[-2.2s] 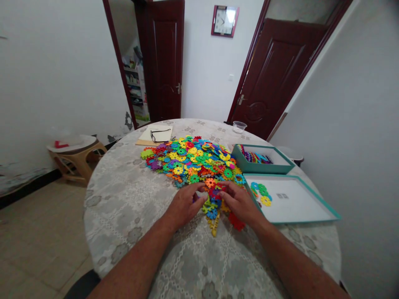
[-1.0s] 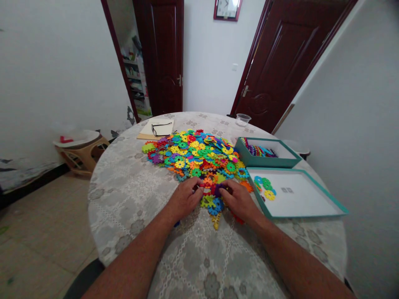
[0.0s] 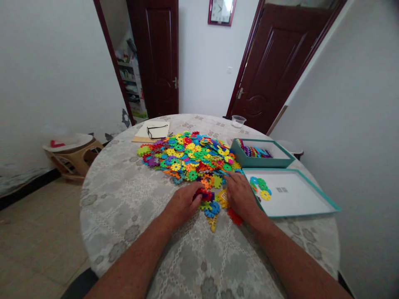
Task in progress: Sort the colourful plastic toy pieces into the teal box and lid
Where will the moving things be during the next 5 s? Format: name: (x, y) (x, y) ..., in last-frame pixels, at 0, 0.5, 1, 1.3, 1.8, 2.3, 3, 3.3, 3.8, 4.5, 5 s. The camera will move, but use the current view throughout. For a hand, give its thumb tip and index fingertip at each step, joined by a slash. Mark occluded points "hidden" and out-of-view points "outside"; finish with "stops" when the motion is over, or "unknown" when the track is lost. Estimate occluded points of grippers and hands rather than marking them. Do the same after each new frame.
red square frame piece: (203, 194) (204, 197) (201, 200) (201, 201) (201, 201) (202, 202) (202, 198) (203, 198) (203, 194) (248, 158) (245, 147)
right hand: (230, 187)/(222, 177) (220, 199)/(211, 197) (215, 188)/(213, 177) (213, 188)/(212, 178) (215, 188)/(213, 180) (212, 187)/(211, 187) (214, 195)/(209, 189) (211, 196)/(205, 189) (208, 201)/(203, 187) (253, 155)/(253, 154) (249, 143)/(252, 143)

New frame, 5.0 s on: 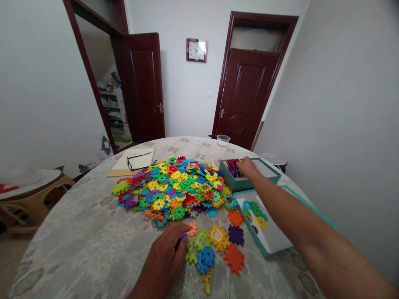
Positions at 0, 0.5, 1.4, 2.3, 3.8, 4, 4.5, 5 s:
red-orange square piece: (234, 258) (234, 258) (234, 258) (223, 236) (200, 283) (198, 276) (199, 276) (200, 271)
yellow window square piece: (218, 237) (218, 237) (218, 237) (218, 237) (216, 228) (218, 230) (222, 227) (212, 243)
purple window square piece: hidden hidden (170, 268) (186, 245) (182, 239) stops
left hand: (186, 236)/(191, 231) (184, 237)/(192, 233) (160, 293)/(164, 252) (184, 259)/(190, 243) (192, 288)/(193, 290) (192, 282)/(193, 282) (193, 282)/(195, 280) (190, 279)/(193, 279)
right hand: (237, 164)/(240, 163) (234, 163)/(236, 164) (245, 274)/(241, 252) (226, 245)/(223, 228) (226, 226)/(224, 227) (228, 226)/(225, 229) (232, 222)/(229, 225) (222, 241)/(217, 239)

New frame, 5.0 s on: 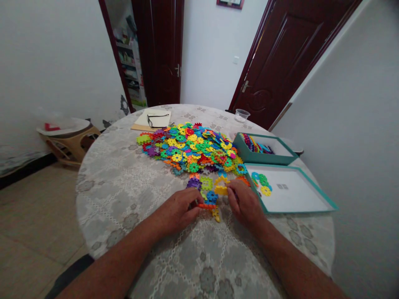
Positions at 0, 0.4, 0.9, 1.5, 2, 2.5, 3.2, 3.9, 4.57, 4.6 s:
red-orange square piece: (208, 207) (203, 214) (200, 213) (199, 213) (201, 212) (201, 211) (205, 205) (204, 200) (250, 151) (254, 147)
yellow window square piece: (221, 189) (203, 205) (203, 209) (202, 208) (202, 208) (203, 204) (206, 196) (208, 190) (259, 147) (264, 144)
lime window square piece: (207, 184) (207, 184) (207, 184) (210, 183) (202, 201) (200, 198) (206, 191) (208, 187) hidden hidden
purple window square piece: (194, 185) (194, 185) (194, 185) (194, 185) (194, 185) (194, 185) (194, 189) (193, 196) hidden hidden
left hand: (199, 209)/(201, 210) (197, 213)/(204, 202) (199, 216)/(199, 213) (196, 217)/(200, 208) (195, 213)/(202, 195) (188, 205)/(200, 193) (189, 199)/(199, 181) (194, 206)/(205, 188) (189, 188)/(189, 183) (189, 188)/(189, 184)
right hand: (229, 191)/(224, 190) (212, 215)/(206, 198) (214, 190)/(210, 182) (215, 187)/(213, 182) (208, 204)/(210, 214) (208, 212)/(210, 212) (212, 204)/(207, 200) (211, 199)/(203, 187) (256, 150)/(255, 144) (260, 145)/(259, 141)

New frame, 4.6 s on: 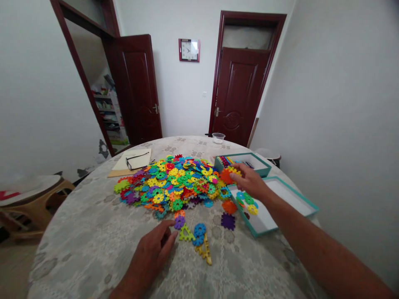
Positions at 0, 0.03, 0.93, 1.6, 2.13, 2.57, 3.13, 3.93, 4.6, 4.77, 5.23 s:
yellow window square piece: (233, 171) (237, 166) (233, 163) hidden hidden hidden hidden hidden hidden hidden hidden
yellow triangle piece: (204, 251) (204, 251) (204, 251) (204, 251) (204, 252) (206, 240) (208, 226) (197, 230) (198, 241) (208, 227) (222, 147)
lime triangle piece: (186, 234) (186, 234) (186, 234) (186, 234) (186, 234) (186, 234) (189, 244) (190, 244) (190, 254) (205, 239) (222, 149)
small dark blue gear: hidden hidden hidden hidden (155, 271) (160, 257) hidden hidden hidden hidden hidden
left hand: (175, 233)/(175, 227) (175, 233)/(175, 227) (175, 233)/(175, 235) (172, 231)/(175, 232) (153, 281)/(159, 259) (157, 262)/(161, 257) (181, 246)/(183, 246) (182, 246)/(186, 247) (186, 247)/(186, 252) (178, 243)/(180, 242) (169, 253)/(174, 236)
right hand: (231, 174)/(230, 168) (233, 169)/(233, 164) (233, 162)/(237, 158) (230, 165)/(230, 161) (205, 260)/(202, 236) (211, 238)/(202, 229) (213, 228)/(205, 223) (202, 234)/(194, 231) (196, 249)/(191, 244) (207, 227)/(201, 218) (220, 149)/(222, 144)

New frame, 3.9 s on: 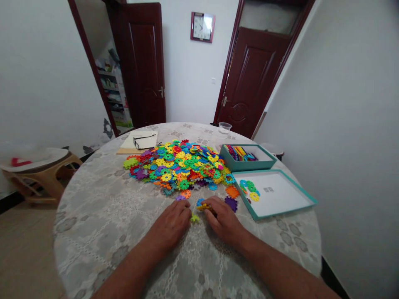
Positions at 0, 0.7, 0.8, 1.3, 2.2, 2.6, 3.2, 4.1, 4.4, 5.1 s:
yellow triangle piece: (203, 207) (204, 216) (213, 205) (231, 135) hidden hidden hidden hidden hidden hidden
lime triangle piece: (195, 218) (197, 226) (210, 214) (230, 137) hidden hidden hidden hidden hidden hidden
orange square piece: (233, 192) (233, 192) (233, 192) (233, 192) (233, 192) (233, 192) (233, 192) (233, 192) (210, 198) (206, 197)
solid purple square piece: (231, 203) (231, 203) (231, 203) (231, 203) (219, 200) (197, 215) stops
left hand: (187, 219)/(191, 220) (194, 219)/(193, 223) (186, 215)/(188, 215) (176, 223)/(181, 210) (170, 222)/(175, 220) (176, 219)/(180, 217) (179, 220)/(182, 217) (179, 221)/(183, 218) (179, 221)/(182, 219) (184, 214)/(186, 204)
right hand: (207, 211)/(200, 207) (202, 222)/(197, 218) (213, 205)/(207, 197) (228, 136)/(231, 132) (219, 219)/(214, 203) (229, 198)/(224, 192) (225, 194)/(220, 184) (229, 195)/(226, 184) (215, 202)/(214, 193) (212, 207)/(211, 205)

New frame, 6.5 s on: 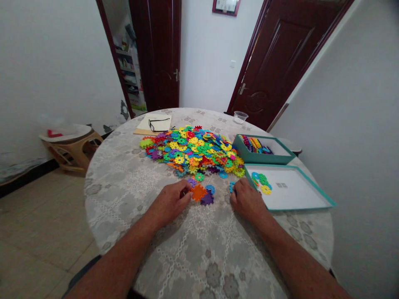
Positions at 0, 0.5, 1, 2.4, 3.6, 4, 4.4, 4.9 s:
orange square piece: (199, 193) (199, 193) (199, 197) (204, 205) hidden hidden hidden hidden
blue square frame piece: (233, 187) (229, 189) (214, 199) (208, 205) (271, 142) hidden hidden hidden
left hand: (190, 193)/(191, 196) (190, 194)/(189, 197) (191, 196)/(191, 200) (197, 207)/(206, 198) (174, 204)/(178, 190) (174, 201)/(177, 193) (180, 197)/(183, 192) (175, 196)/(184, 190)
right hand: (234, 191)/(235, 191) (230, 190)/(231, 192) (225, 190)/(222, 190) (212, 202)/(209, 207) (271, 140)/(273, 142) (265, 140)/(266, 143) (240, 165)/(237, 166) (212, 192)/(213, 188)

